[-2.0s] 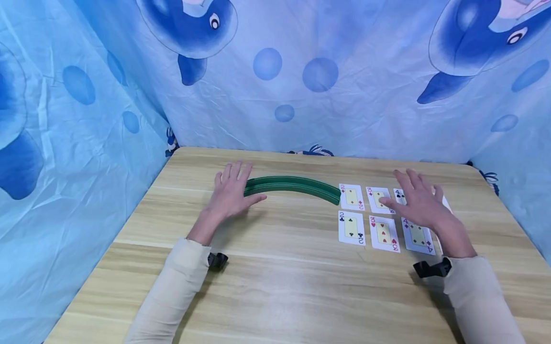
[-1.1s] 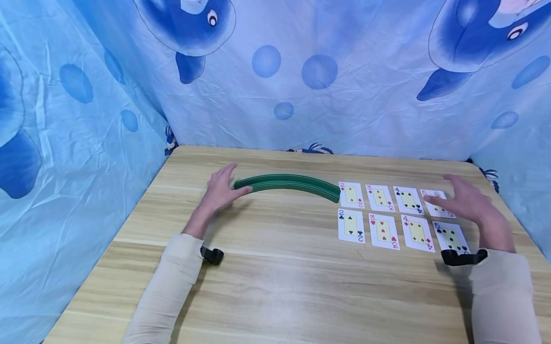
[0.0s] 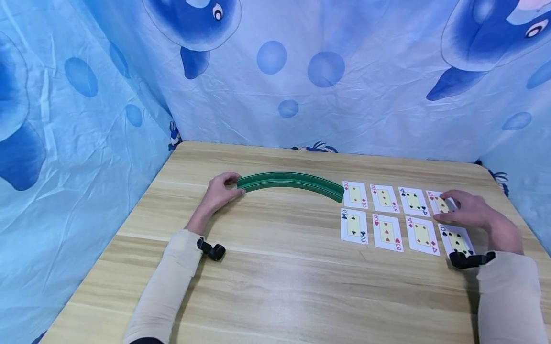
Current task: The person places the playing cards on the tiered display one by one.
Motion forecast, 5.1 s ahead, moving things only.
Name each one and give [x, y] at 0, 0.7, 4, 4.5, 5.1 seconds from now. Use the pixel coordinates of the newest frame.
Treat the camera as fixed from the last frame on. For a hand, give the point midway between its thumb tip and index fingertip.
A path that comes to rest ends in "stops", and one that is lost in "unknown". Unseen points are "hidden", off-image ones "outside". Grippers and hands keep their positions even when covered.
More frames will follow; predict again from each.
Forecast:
five of hearts playing card: [441, 204] [441, 204] hidden [445, 207] [452, 203]

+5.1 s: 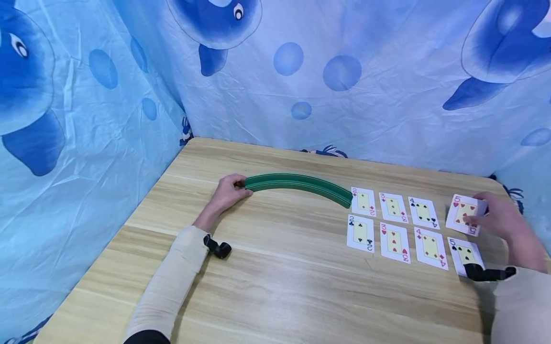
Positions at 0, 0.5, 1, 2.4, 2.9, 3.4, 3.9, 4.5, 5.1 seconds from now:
five of hearts playing card: [464, 215] [471, 205] [439, 181] [347, 149] [319, 147] [289, 151] [267, 158] [264, 164] [262, 167]
right hand: [474, 211] [485, 204] [449, 177] [350, 144] [321, 142] [290, 146] [267, 152] [264, 158] [263, 160]

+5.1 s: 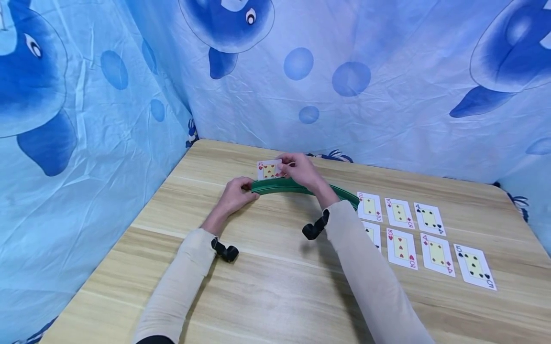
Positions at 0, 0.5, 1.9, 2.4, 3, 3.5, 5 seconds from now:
right hand: [271, 163] [283, 160] [356, 178] [382, 189] [406, 204] [426, 214] [466, 260]

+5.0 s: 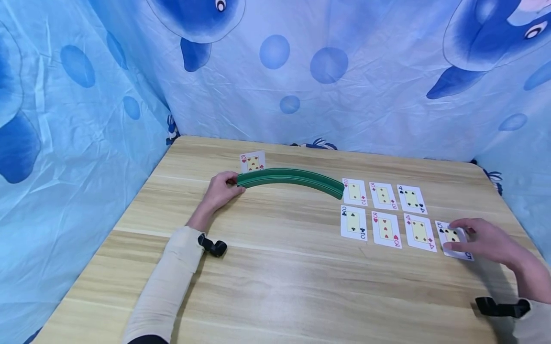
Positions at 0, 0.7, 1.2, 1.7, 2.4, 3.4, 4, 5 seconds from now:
five of spades playing card: [455, 240] [454, 241] [457, 240] [461, 240] [466, 233] [424, 203] [393, 193] [344, 180]
right hand: [447, 239] [448, 242] [456, 240] [462, 236] [472, 229] [430, 198] [400, 185] [351, 174]

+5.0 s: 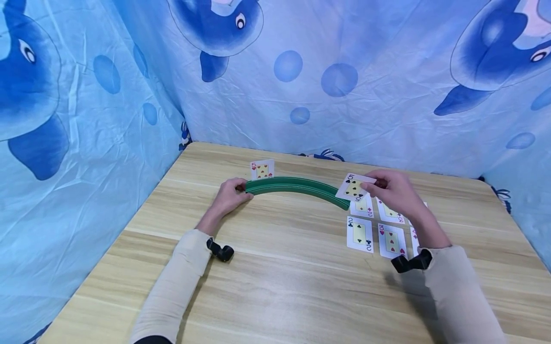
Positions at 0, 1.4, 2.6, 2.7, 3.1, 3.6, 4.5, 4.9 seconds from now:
five of spades playing card: [355, 188] [293, 174] [266, 176] stops
right hand: [359, 184] [291, 168] [264, 170] [263, 170] [262, 173] [264, 174] [292, 169] [313, 173]

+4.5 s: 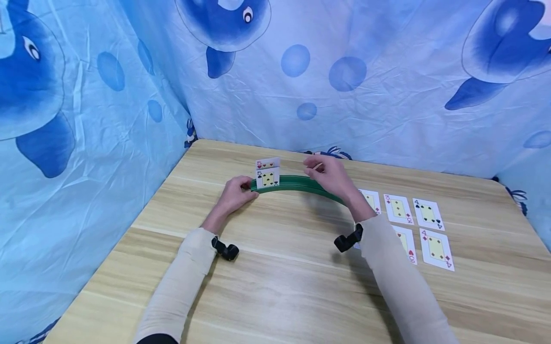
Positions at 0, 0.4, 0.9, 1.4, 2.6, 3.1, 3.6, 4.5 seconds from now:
right hand: [299, 168] [321, 172] [349, 174] [379, 177] [420, 190] [421, 205] [421, 215] [422, 214]

